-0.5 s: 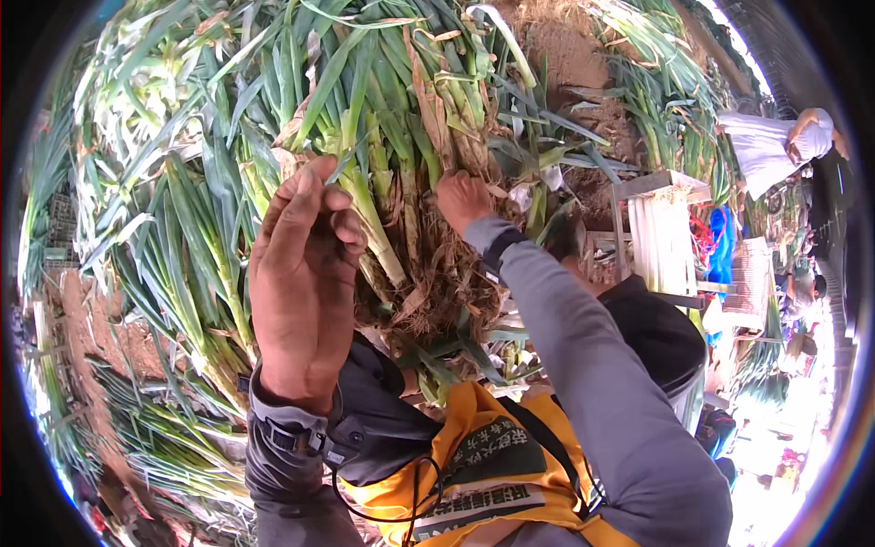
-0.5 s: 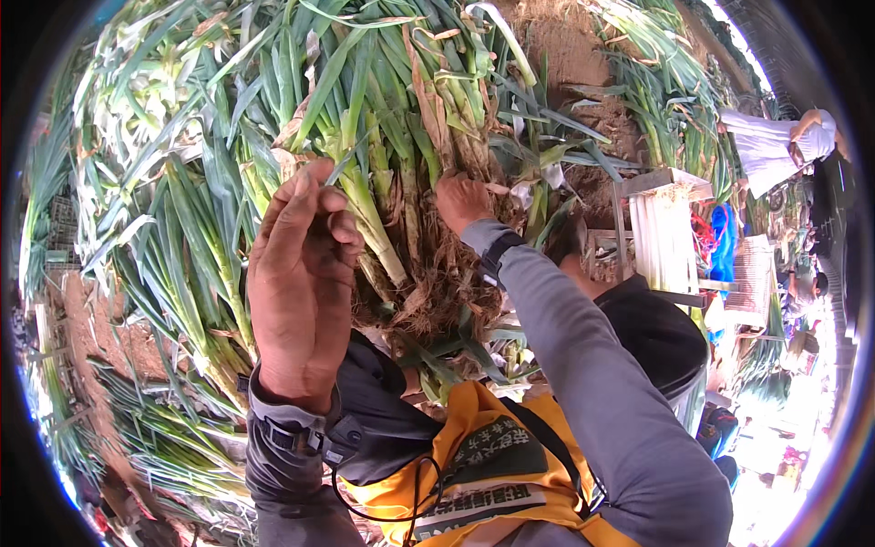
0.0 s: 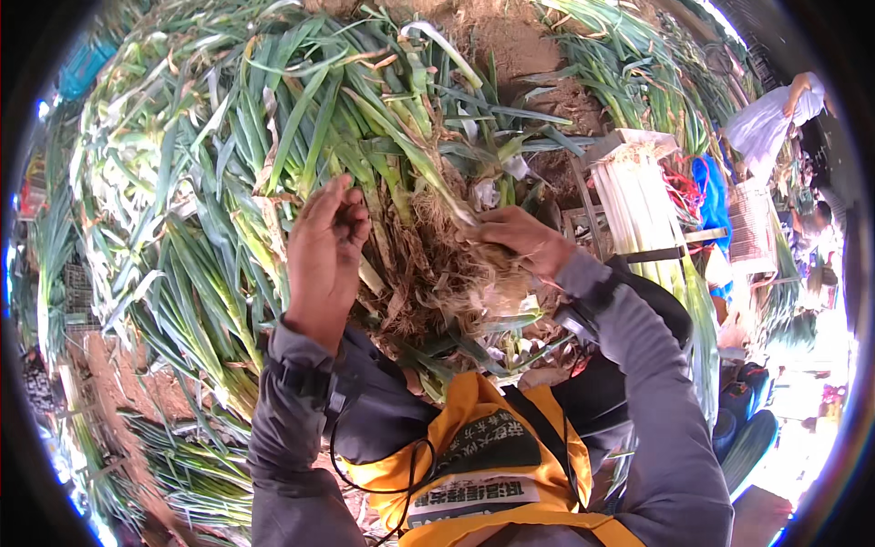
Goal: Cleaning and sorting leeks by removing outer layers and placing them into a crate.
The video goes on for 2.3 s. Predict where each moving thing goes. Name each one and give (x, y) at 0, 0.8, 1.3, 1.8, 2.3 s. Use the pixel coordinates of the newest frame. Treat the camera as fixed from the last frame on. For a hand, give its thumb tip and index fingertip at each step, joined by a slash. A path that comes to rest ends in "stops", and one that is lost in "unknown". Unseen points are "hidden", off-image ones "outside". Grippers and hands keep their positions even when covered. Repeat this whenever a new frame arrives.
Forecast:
leek with white stalk and green top: (410, 150) (470, 178) (342, 169) (339, 168) (330, 185)
left hand: (332, 186)/(349, 177) (435, 88)/(435, 80) (261, 95)/(263, 90) (264, 83)/(259, 84) (233, 111)/(257, 105)
right hand: (480, 259)/(468, 243) (531, 285)/(525, 250) (455, 255)/(453, 257) (484, 249)/(505, 210) (447, 285)/(441, 273)

